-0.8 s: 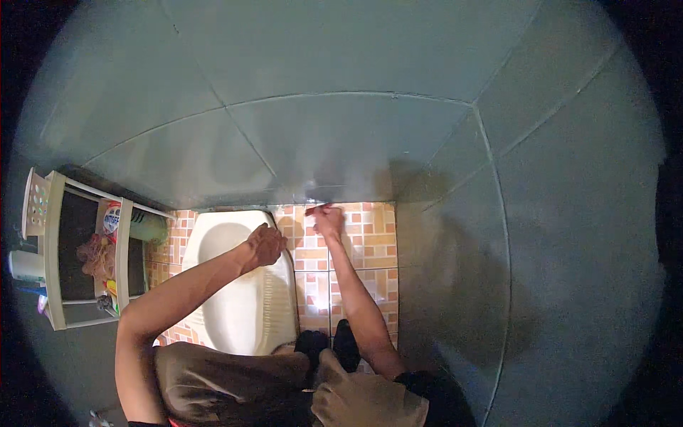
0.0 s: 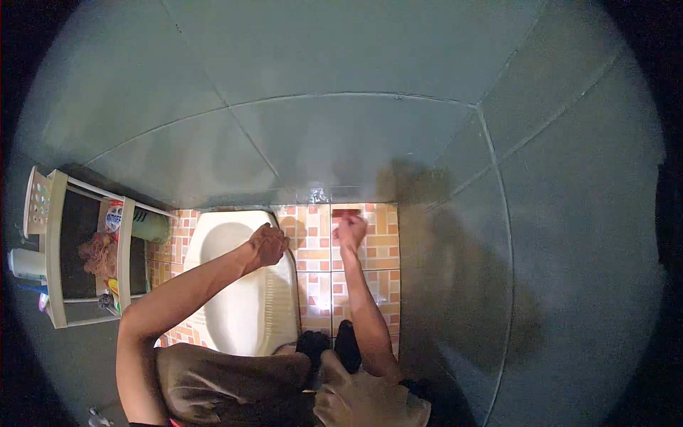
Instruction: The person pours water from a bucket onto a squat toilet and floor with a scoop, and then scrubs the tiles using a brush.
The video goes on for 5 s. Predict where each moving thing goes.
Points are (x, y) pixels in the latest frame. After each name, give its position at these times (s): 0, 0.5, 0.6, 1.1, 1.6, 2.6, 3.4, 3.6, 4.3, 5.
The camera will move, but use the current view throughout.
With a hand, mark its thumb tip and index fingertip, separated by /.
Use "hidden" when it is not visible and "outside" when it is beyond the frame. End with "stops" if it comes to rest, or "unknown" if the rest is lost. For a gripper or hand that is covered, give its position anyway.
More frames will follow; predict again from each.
small red scrub brush: (346, 213) (341, 210) (337, 208) (355, 210) (323, 211) (342, 212) (356, 211) (339, 207) (370, 233) (375, 218)
left hand: (275, 252)/(272, 248) (269, 254)/(267, 248) (271, 255)/(270, 247) (271, 254)/(270, 247) (272, 254)/(272, 248) (267, 255)/(268, 246) (281, 253)/(280, 245) (274, 252)/(275, 243) (285, 251)/(291, 244) (330, 265)/(340, 255)
right hand: (336, 213)/(329, 221) (343, 206)/(336, 214) (333, 207)/(327, 215) (352, 209)/(345, 218) (325, 206)/(321, 216) (337, 211)/(332, 218) (351, 210)/(343, 216) (341, 208)/(334, 213) (362, 240)/(376, 234) (372, 228)/(378, 212)

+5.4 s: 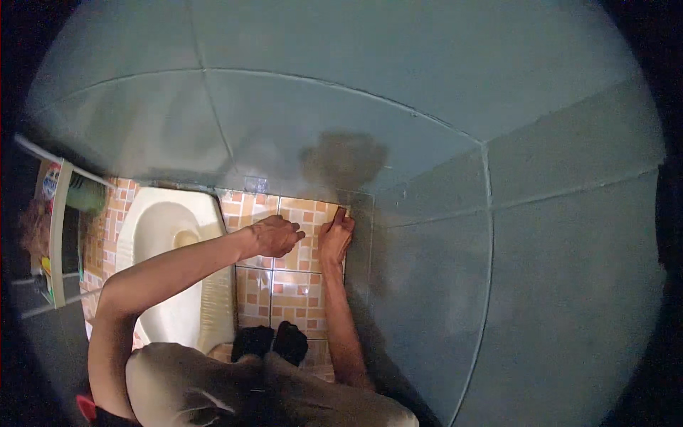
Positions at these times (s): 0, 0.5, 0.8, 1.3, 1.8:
small red scrub brush: (338, 218) (345, 215) (339, 218) (338, 269) (345, 238)
left hand: (290, 245)/(298, 236) (274, 255)/(283, 246) (260, 267)/(278, 255) (255, 268)/(274, 257) (255, 265)/(277, 257)
right hand: (331, 224)/(343, 208) (341, 216)/(345, 211) (336, 219)/(341, 217) (326, 277)/(342, 262) (335, 249)/(349, 236)

